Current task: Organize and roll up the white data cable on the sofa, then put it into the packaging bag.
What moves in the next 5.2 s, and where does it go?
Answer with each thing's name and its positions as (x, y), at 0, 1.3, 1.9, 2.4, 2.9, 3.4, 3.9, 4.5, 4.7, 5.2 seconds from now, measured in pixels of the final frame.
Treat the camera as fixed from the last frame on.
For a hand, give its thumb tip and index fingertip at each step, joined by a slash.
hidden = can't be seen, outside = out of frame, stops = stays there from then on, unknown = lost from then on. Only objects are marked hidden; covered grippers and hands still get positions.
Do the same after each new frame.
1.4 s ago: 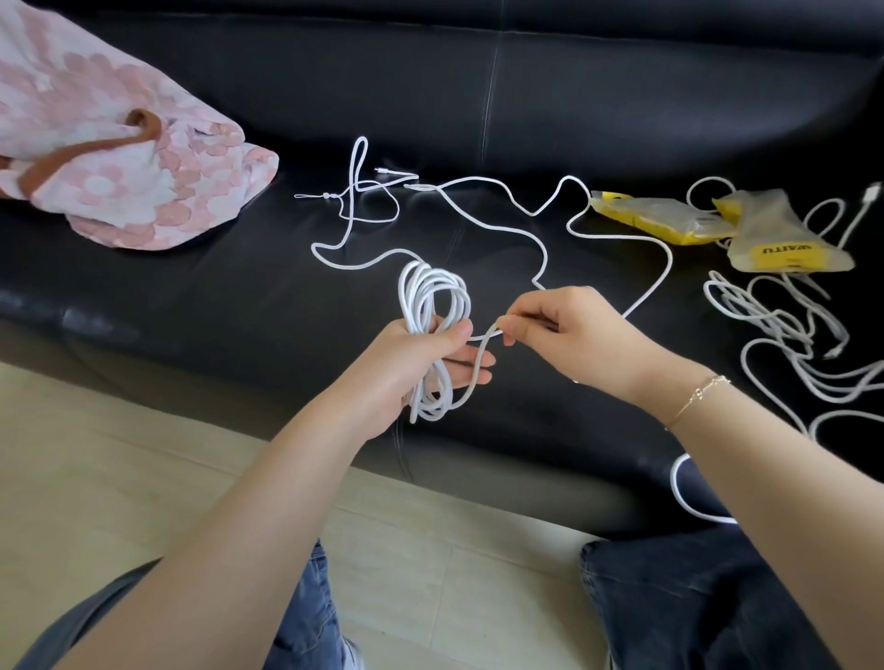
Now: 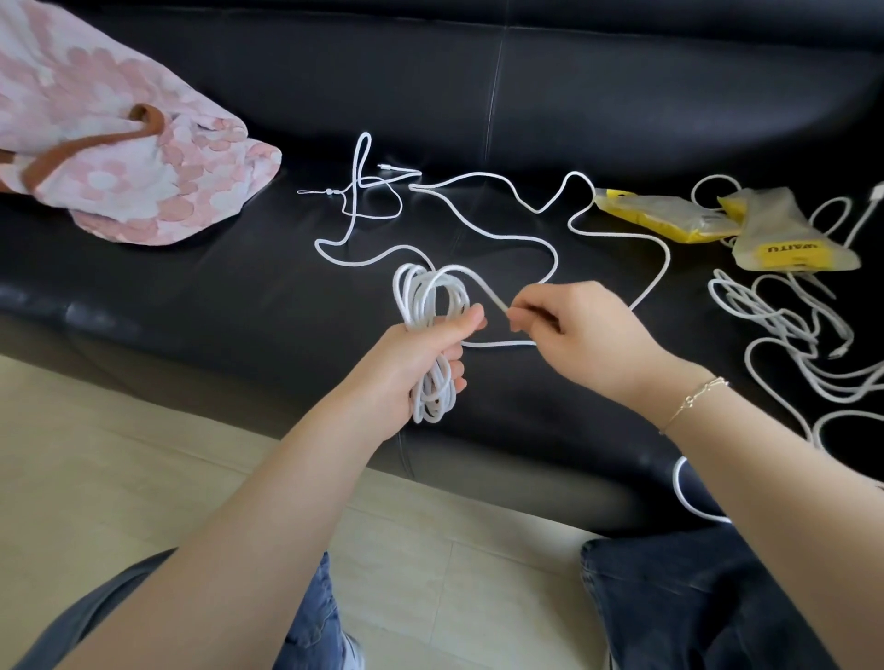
white data cable: (431, 338) (374, 312) (398, 311) (372, 310) (359, 293) (433, 331) (435, 340) (414, 332) (417, 332) (359, 313)
left hand: (480, 309)/(485, 329) (417, 280)/(412, 310) (430, 281)/(442, 296) (387, 268)/(400, 280) (389, 265)/(396, 302) (470, 309)/(472, 318) (488, 325)/(464, 358) (436, 295)/(442, 326) (465, 308)/(460, 327) (380, 277)/(389, 298)
right hand: (516, 309)/(515, 328) (653, 256)/(643, 247) (557, 323)/(503, 298) (489, 337)/(536, 379) (535, 337)/(549, 365) (511, 323)/(506, 333) (536, 304)/(551, 323) (544, 309)/(548, 322) (526, 309)/(529, 322) (535, 305)/(562, 328)

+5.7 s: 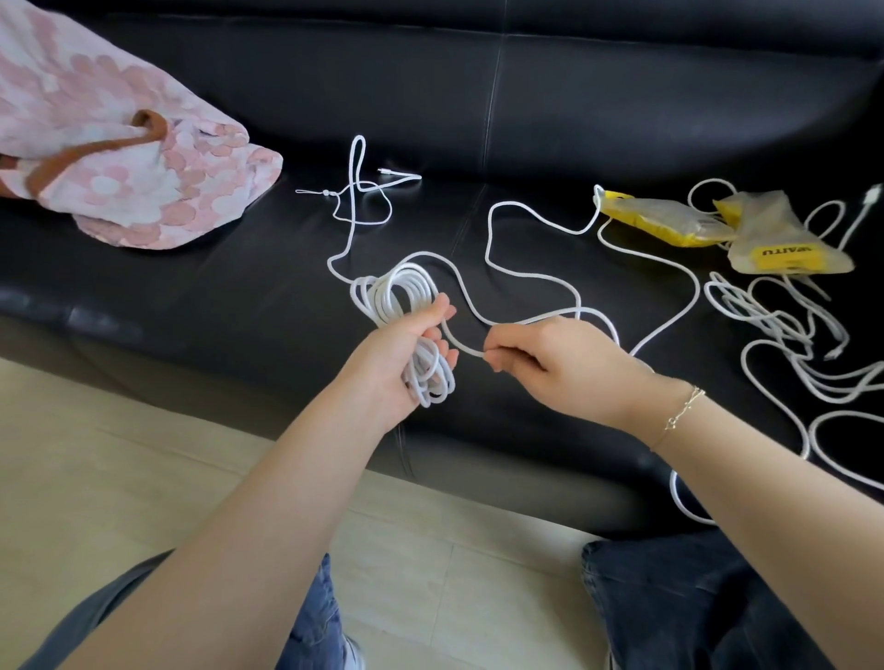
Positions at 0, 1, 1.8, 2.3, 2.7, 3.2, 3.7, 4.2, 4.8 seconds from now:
white data cable: (413, 329) (425, 331) (447, 350) (407, 327) (423, 330) (410, 320) (385, 310) (441, 342) (442, 349)
left hand: (452, 301)/(463, 316) (459, 310)/(462, 315) (490, 328)/(460, 366) (453, 296)/(459, 318) (473, 305)/(485, 317) (438, 286)/(442, 306) (420, 287)/(418, 307) (481, 328)/(479, 339) (490, 346)/(472, 347)
right hand: (495, 351)/(497, 366) (514, 325)/(515, 353) (517, 293)/(520, 307) (533, 305)/(542, 327) (496, 350)/(512, 371) (500, 365)/(534, 393) (527, 345)/(547, 375) (521, 313)/(522, 332) (521, 316)/(523, 322)

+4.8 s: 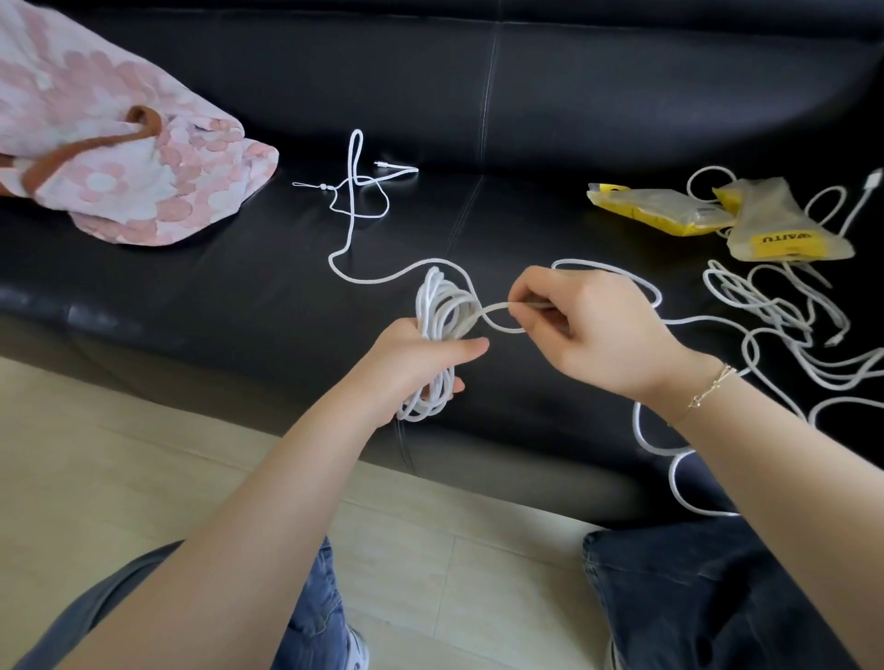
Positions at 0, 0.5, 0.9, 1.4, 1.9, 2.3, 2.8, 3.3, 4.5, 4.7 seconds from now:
white data cable: (439, 340) (394, 320) (420, 327) (435, 318) (402, 303) (355, 288) (421, 332) (402, 344) (466, 399) (472, 406)
left hand: (488, 336)/(470, 337) (429, 289)/(423, 314) (463, 302)/(477, 309) (497, 300)/(494, 309) (427, 264)/(442, 277) (390, 260)/(388, 281) (465, 313)/(463, 326) (443, 334)/(442, 363) (521, 420)/(500, 431) (520, 421)/(514, 440)
right hand: (518, 306)/(521, 312) (536, 298)/(546, 318) (510, 318)/(515, 341) (501, 331)/(502, 352) (503, 328)/(561, 356) (515, 352)/(546, 382) (523, 340)/(534, 371) (536, 367)/(545, 403) (528, 322)/(525, 334) (525, 321)/(525, 329)

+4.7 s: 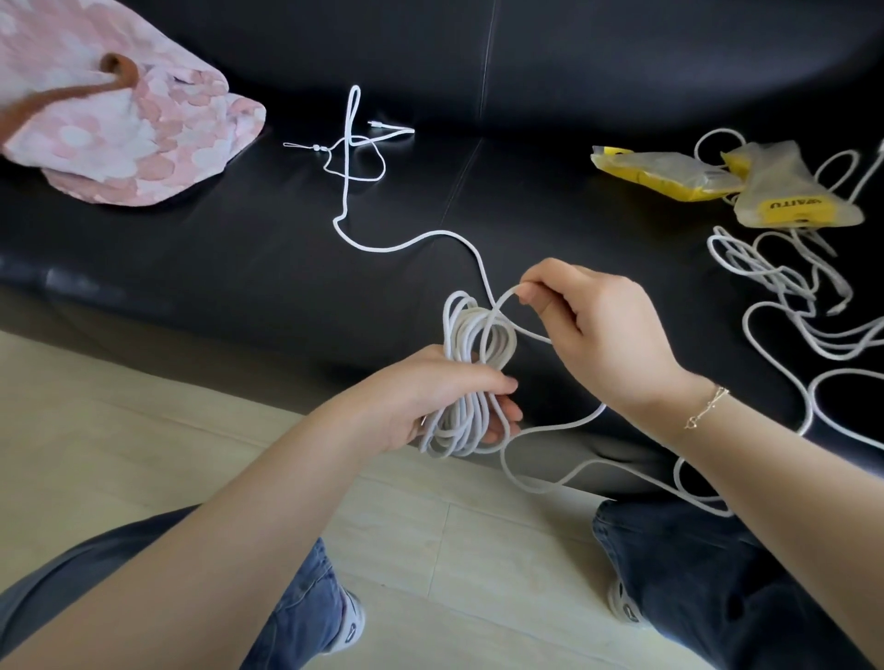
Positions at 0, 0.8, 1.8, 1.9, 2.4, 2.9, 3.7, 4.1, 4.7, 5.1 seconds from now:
white data cable: (470, 370) (401, 318) (406, 300) (394, 292) (395, 297) (445, 339) (469, 350) (454, 344) (418, 313) (440, 318)
left hand: (519, 386)/(512, 405) (446, 283)/(454, 301) (428, 254)/(443, 286) (412, 243)/(421, 277) (440, 281)/(435, 301) (490, 312)/(514, 329) (520, 369)/(501, 369) (500, 334)/(488, 358) (465, 289)/(468, 304) (494, 299)/(491, 316)
right hand: (526, 283)/(525, 292) (556, 273)/(550, 303) (498, 351)/(538, 388) (505, 361)/(545, 396) (534, 319)/(541, 347) (527, 293)/(517, 319) (533, 283)/(531, 291) (532, 272)/(565, 309) (529, 305)/(532, 334) (499, 331)/(505, 362)

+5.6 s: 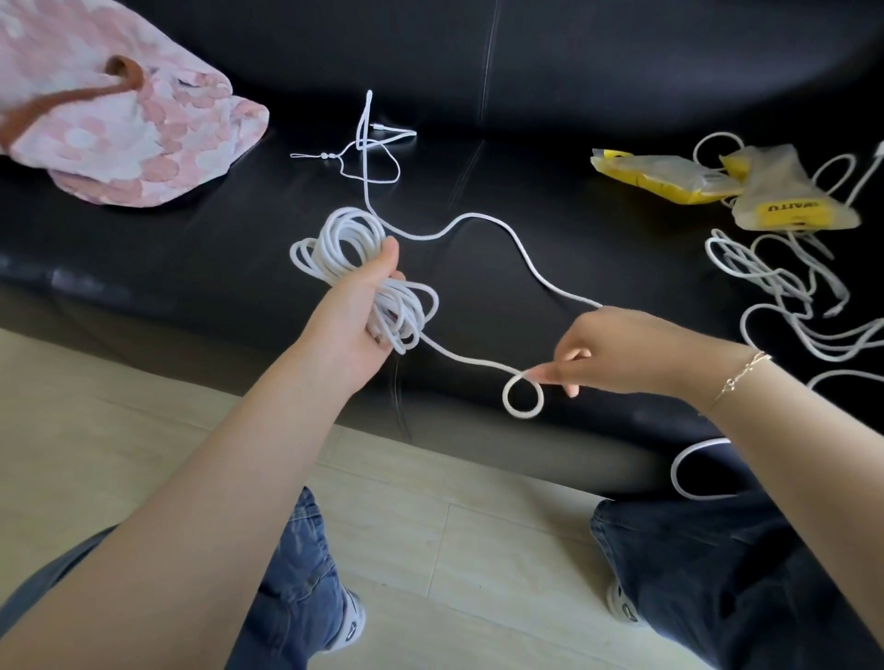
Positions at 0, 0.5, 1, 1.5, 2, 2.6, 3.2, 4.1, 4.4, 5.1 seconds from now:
white data cable: (369, 276) (393, 281) (366, 267) (406, 300) (448, 335) (455, 337) (464, 358) (434, 325) (429, 317) (409, 302)
left hand: (405, 245)/(411, 267) (417, 242)/(431, 261) (414, 240)/(409, 250) (449, 294)/(441, 311) (492, 331)/(487, 339) (506, 322)/(498, 353) (507, 366)/(482, 379) (473, 301)/(488, 316) (464, 285)/(466, 309) (448, 298)/(441, 307)
right hand: (523, 367)/(576, 397) (544, 315)/(497, 307) (505, 361)/(555, 378) (532, 298)/(549, 319) (536, 304)/(556, 333) (511, 322)/(575, 353) (546, 225)/(567, 275) (504, 337)/(506, 360) (496, 349)/(502, 384) (546, 321)/(543, 348)

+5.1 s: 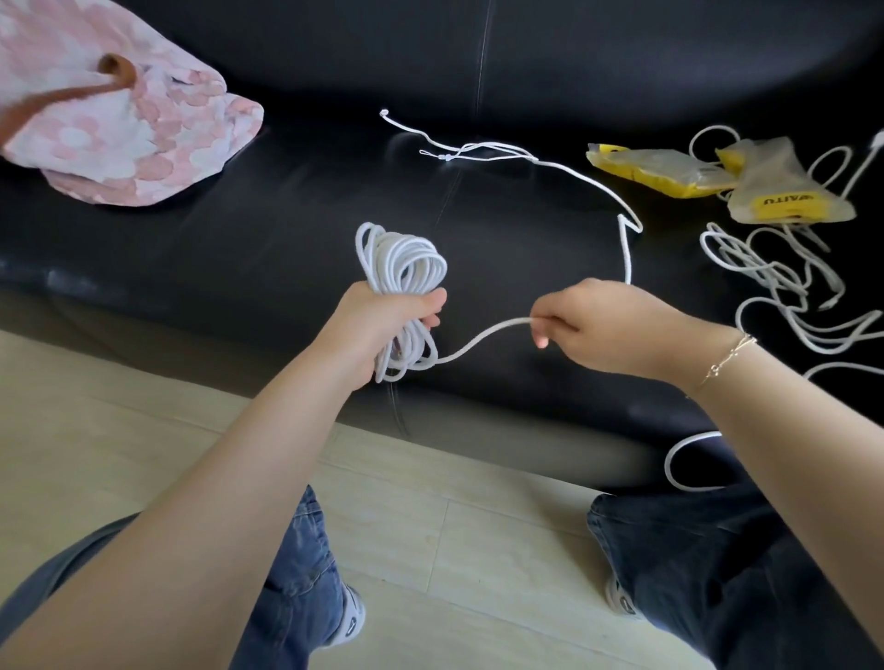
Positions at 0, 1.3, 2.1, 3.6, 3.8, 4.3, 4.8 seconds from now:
white data cable: (403, 298) (448, 334) (415, 311) (409, 295) (411, 302) (437, 331) (445, 331)
left hand: (442, 294)/(435, 303) (500, 344)/(487, 352) (449, 274)/(447, 292) (442, 290)/(428, 305) (445, 298)/(429, 312) (480, 315)/(478, 328) (485, 344)/(475, 352)
right hand: (540, 315)/(537, 343) (530, 280)/(527, 294) (549, 276)/(547, 293) (518, 329)/(559, 356) (535, 324)/(547, 347) (522, 304)/(520, 321) (516, 318)/(539, 340)

